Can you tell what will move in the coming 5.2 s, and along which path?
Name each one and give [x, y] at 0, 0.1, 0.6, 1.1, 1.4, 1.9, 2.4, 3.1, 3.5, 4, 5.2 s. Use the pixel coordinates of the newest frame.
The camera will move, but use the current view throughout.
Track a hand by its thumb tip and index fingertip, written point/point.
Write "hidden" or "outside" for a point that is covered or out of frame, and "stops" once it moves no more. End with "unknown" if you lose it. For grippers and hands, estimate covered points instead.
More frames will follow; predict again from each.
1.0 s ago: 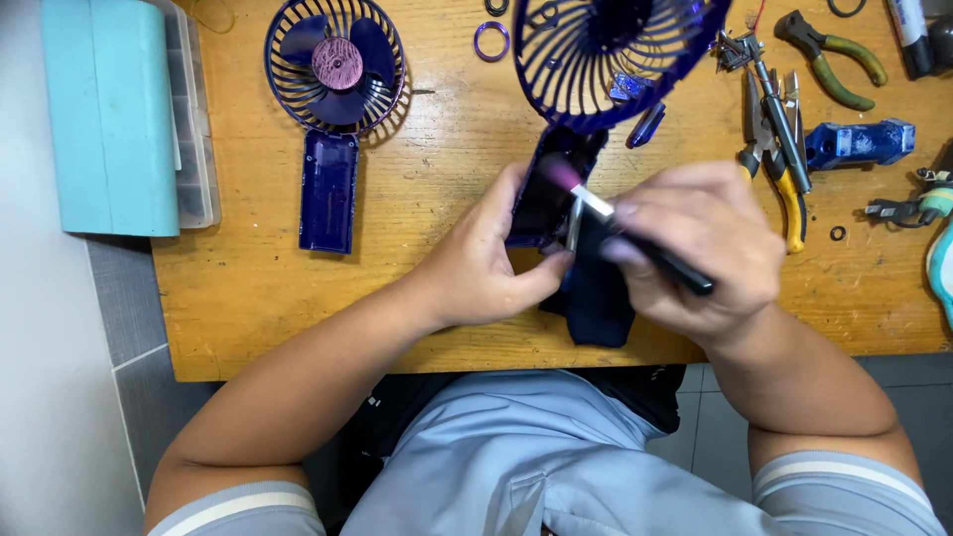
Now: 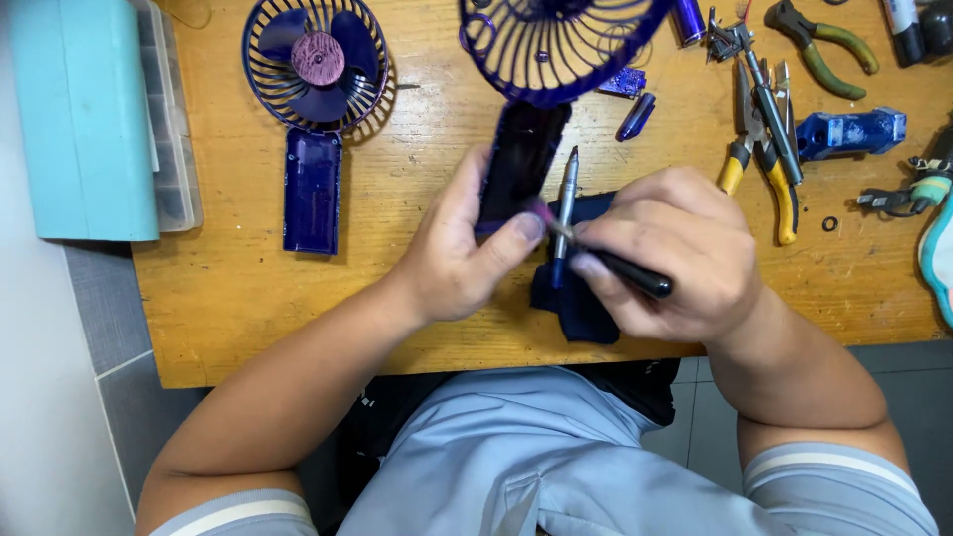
purple fan housing half with grille and handle: [538, 104] [507, 94] [519, 101] [504, 55] [479, 51] [525, 87] [544, 100] [548, 105] [549, 105] [545, 103] [534, 115]
makeup brush with pink bristles and black handle: [596, 250] [629, 235] [652, 181] [644, 177] stops
gray and blue marker pen: [564, 217] [564, 217] [564, 217] [560, 218] [549, 221] [679, 246] [651, 237] [632, 249] [644, 230] [633, 241] [604, 265]
left hand: [534, 222]/[528, 178] [530, 207]/[506, 133] [525, 194]/[469, 153] [450, 140]/[530, 126] [417, 126]/[514, 129] [457, 145]/[551, 170] [465, 145]/[534, 209] [476, 148]/[519, 183] [476, 149]/[518, 192] [478, 153]/[528, 181] [474, 145]/[512, 191]
right hand: [579, 259]/[579, 233] [612, 240]/[608, 225] [656, 222]/[649, 206] [597, 222]/[555, 199] [592, 211]/[562, 196] [632, 229]/[648, 209] [608, 219]/[615, 202] [604, 244]/[596, 215] [618, 219]/[614, 195] [607, 237]/[601, 206] [588, 268]/[581, 242]

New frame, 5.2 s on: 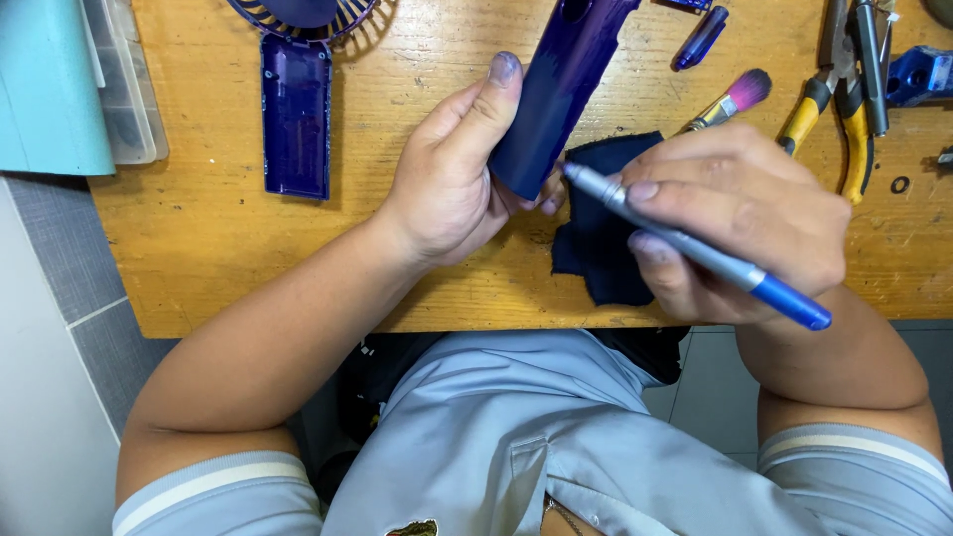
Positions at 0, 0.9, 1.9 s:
gray and blue marker pen: [695, 246] [724, 210] [684, 255]
right hand: [643, 234]/[634, 199] [676, 187]/[676, 150] [638, 239]/[630, 205]

